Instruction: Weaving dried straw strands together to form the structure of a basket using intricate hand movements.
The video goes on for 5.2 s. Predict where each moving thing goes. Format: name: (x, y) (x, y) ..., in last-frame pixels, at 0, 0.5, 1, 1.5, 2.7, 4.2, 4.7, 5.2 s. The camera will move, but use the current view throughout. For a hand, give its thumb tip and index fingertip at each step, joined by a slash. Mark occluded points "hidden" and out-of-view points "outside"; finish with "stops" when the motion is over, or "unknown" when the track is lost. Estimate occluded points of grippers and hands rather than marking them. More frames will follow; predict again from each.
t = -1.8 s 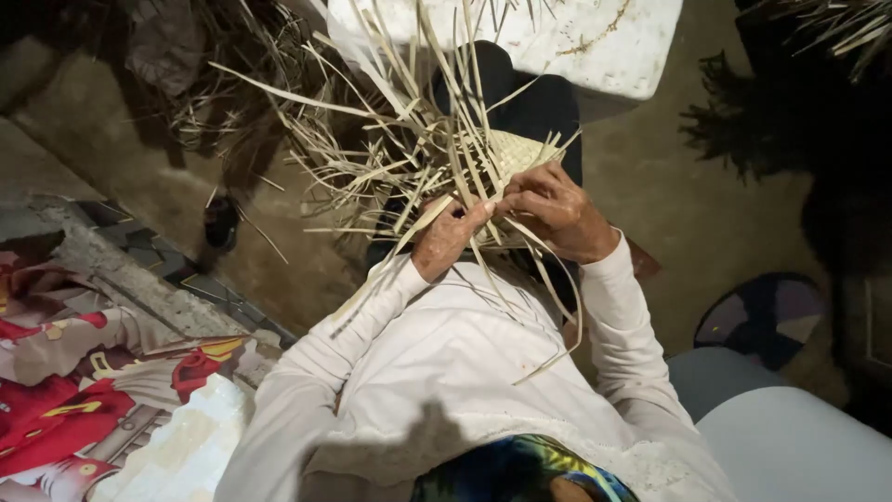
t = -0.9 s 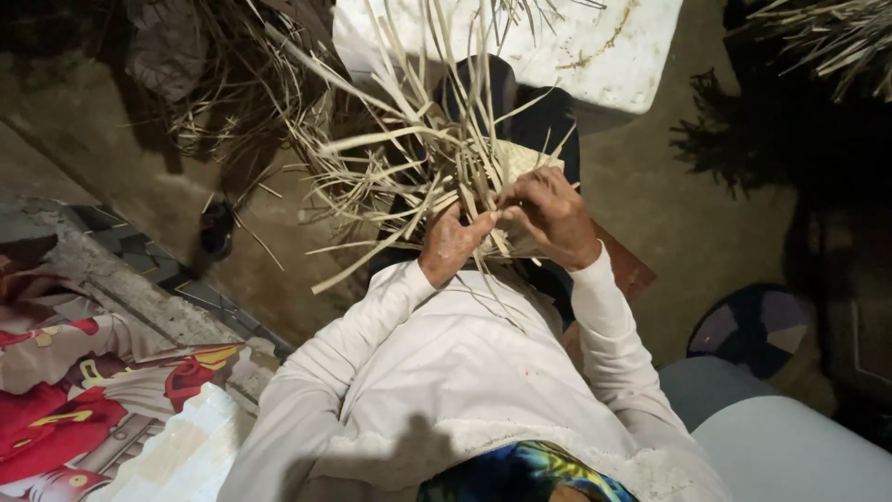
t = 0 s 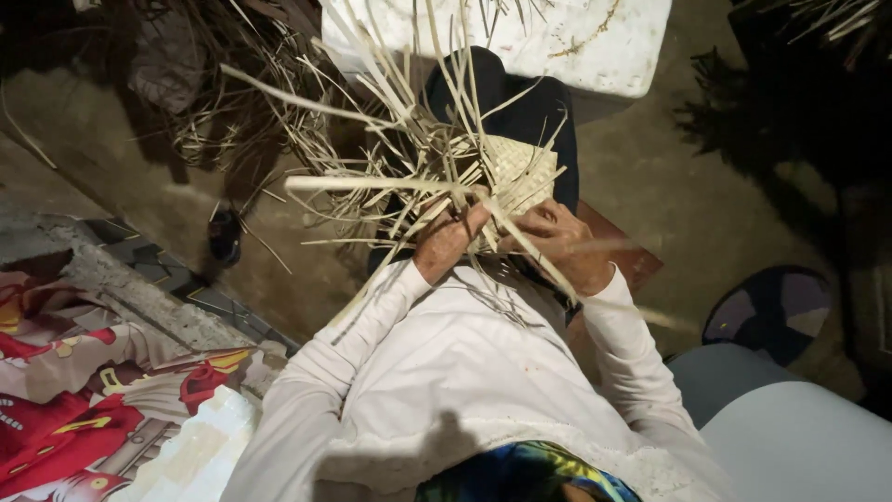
partly woven straw basket: (488, 181) (481, 181) (477, 185) (481, 185) (480, 176) (477, 178) (472, 183) (468, 184)
left hand: (477, 223)/(486, 212) (478, 210)/(478, 206) (497, 210)/(482, 216) (503, 217)/(498, 206) (461, 222)/(461, 220) (458, 223)/(461, 220) (453, 226)/(457, 226) (445, 226)/(457, 219)
right hand: (513, 262)/(511, 243) (503, 204)/(493, 193) (495, 216)/(516, 208) (556, 232)/(550, 207) (486, 202)/(476, 197) (460, 213)/(468, 222) (450, 217)/(439, 224) (438, 224)/(451, 222)

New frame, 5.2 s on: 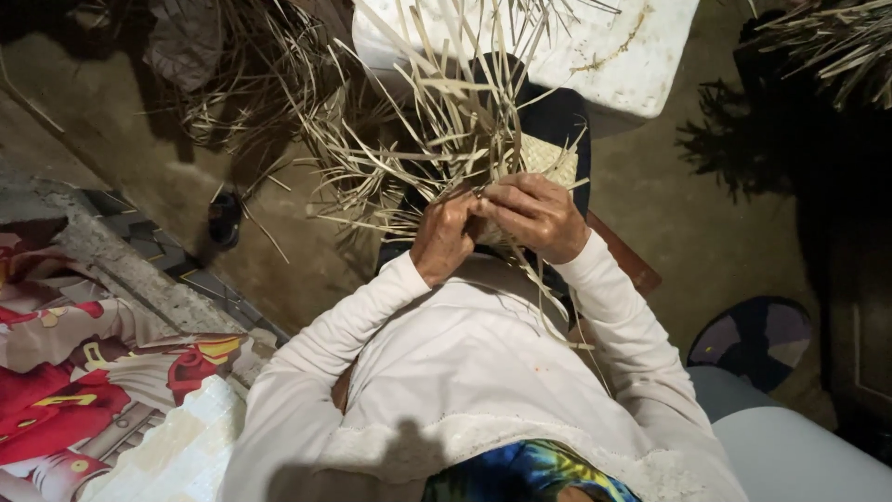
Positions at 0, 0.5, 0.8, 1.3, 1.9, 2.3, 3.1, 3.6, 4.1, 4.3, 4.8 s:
left hand: (473, 220)/(486, 214) (486, 219)/(491, 210) (493, 212)/(491, 211) (495, 210)/(491, 211) (489, 216)/(489, 209) (489, 209)/(493, 209) (498, 208)/(491, 215) (504, 206)/(499, 208) (485, 215)/(487, 196) (492, 210)/(496, 194) (494, 211)/(495, 197)
right hand: (478, 214)/(488, 214) (509, 190)/(526, 196) (513, 191)/(533, 197) (513, 192)/(517, 194) (491, 202)/(500, 202) (503, 234)/(504, 235) (518, 196)/(514, 193) (525, 200)/(522, 196) (498, 189)/(501, 182) (508, 185)/(509, 188) (499, 192)/(503, 189)

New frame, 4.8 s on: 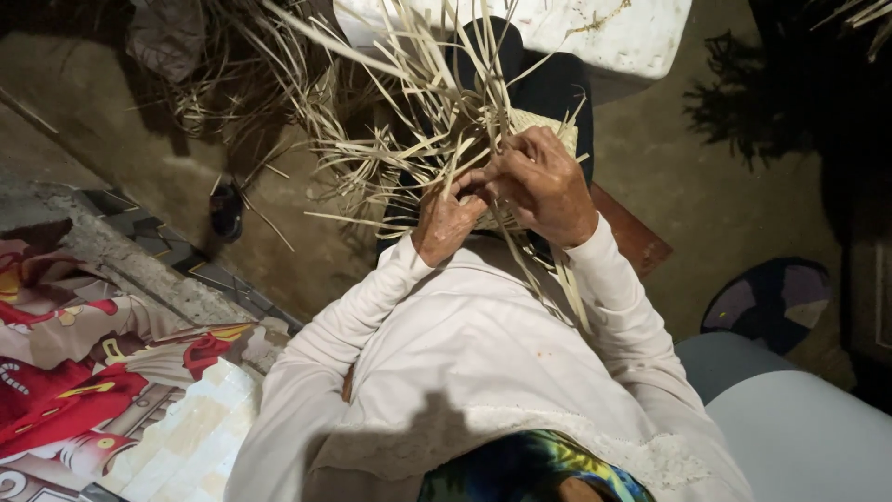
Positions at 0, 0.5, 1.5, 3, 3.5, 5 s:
left hand: (487, 193)/(488, 178) (494, 187)/(490, 179) (494, 188)/(495, 196) (509, 181)/(501, 174) (496, 193)/(499, 188) (511, 188)/(498, 193)
right hand: (489, 176)/(493, 173) (504, 166)/(508, 160) (508, 184)/(515, 194) (512, 195)/(515, 193) (505, 182)/(502, 164) (519, 184)/(517, 184)

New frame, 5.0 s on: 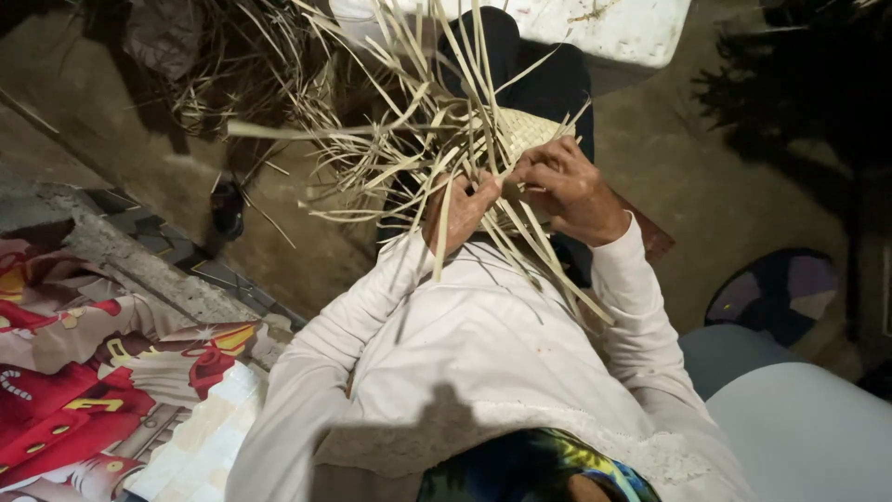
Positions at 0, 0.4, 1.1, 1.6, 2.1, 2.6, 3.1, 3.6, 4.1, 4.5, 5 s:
left hand: (510, 184)/(498, 189) (506, 188)/(502, 193) (510, 174)/(509, 180) (520, 169)/(508, 177) (518, 172)/(504, 190) (526, 178)/(494, 212) (510, 179)/(487, 199) (522, 183)/(500, 164) (529, 159)/(483, 151) (491, 153)/(506, 157) (472, 187)/(467, 191)
right hand: (518, 181)/(515, 181) (506, 189)/(514, 191) (513, 177)/(513, 158) (518, 189)/(529, 191) (522, 210)/(530, 202) (527, 208)/(541, 207) (530, 195)/(540, 189) (532, 173)/(544, 176) (663, 232)/(658, 217) (503, 191)/(501, 161) (495, 201)/(496, 168)

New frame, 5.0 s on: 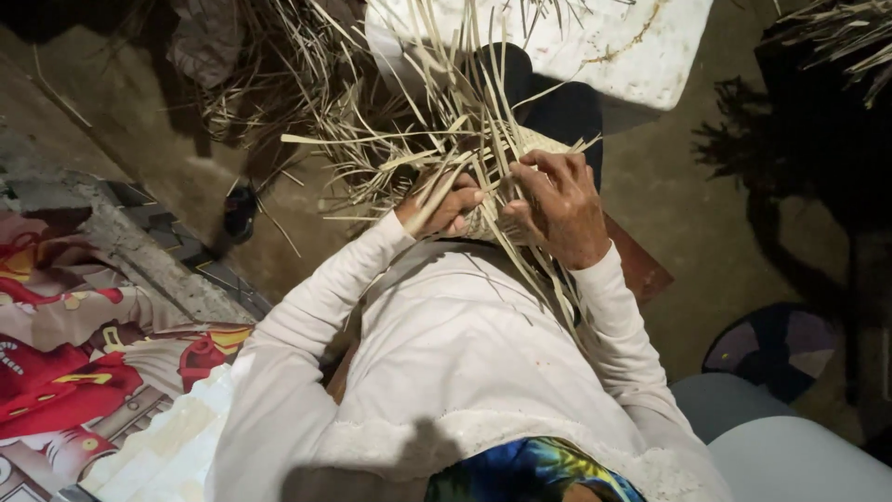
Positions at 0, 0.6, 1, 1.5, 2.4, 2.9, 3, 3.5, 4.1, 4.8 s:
left hand: (484, 196)/(478, 200) (485, 217)/(489, 202) (485, 211)/(478, 213) (483, 213)/(491, 208) (490, 206)/(485, 219) (501, 199)/(493, 192) (503, 199)/(497, 193) (496, 199)/(494, 197) stops
right hand: (507, 202)/(510, 173) (495, 207)/(498, 205) (490, 214)/(494, 217) (501, 191)/(513, 205) (585, 157)/(590, 159) (495, 178)/(507, 179) (497, 176)/(510, 180) (495, 190)/(500, 189) (494, 211)/(501, 216) (511, 201)/(512, 189)

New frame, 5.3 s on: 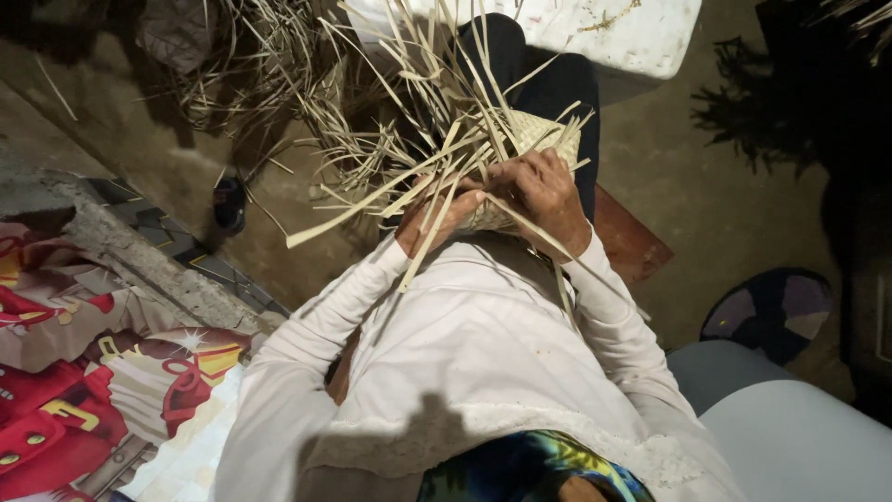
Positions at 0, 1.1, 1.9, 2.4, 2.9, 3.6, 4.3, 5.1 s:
left hand: (493, 193)/(489, 186) (493, 192)/(491, 181) (478, 203)/(479, 193) (487, 194)/(488, 184) (500, 186)/(498, 189) (493, 193)/(492, 203) (495, 196)/(494, 197) (501, 193)/(498, 181)
right hand: (491, 189)/(489, 172) (494, 179)/(494, 176) (491, 200)/(484, 196) (497, 234)/(495, 231) (521, 200)/(515, 195) (516, 191)/(515, 188) (499, 171)/(511, 176) (502, 179)/(506, 167)

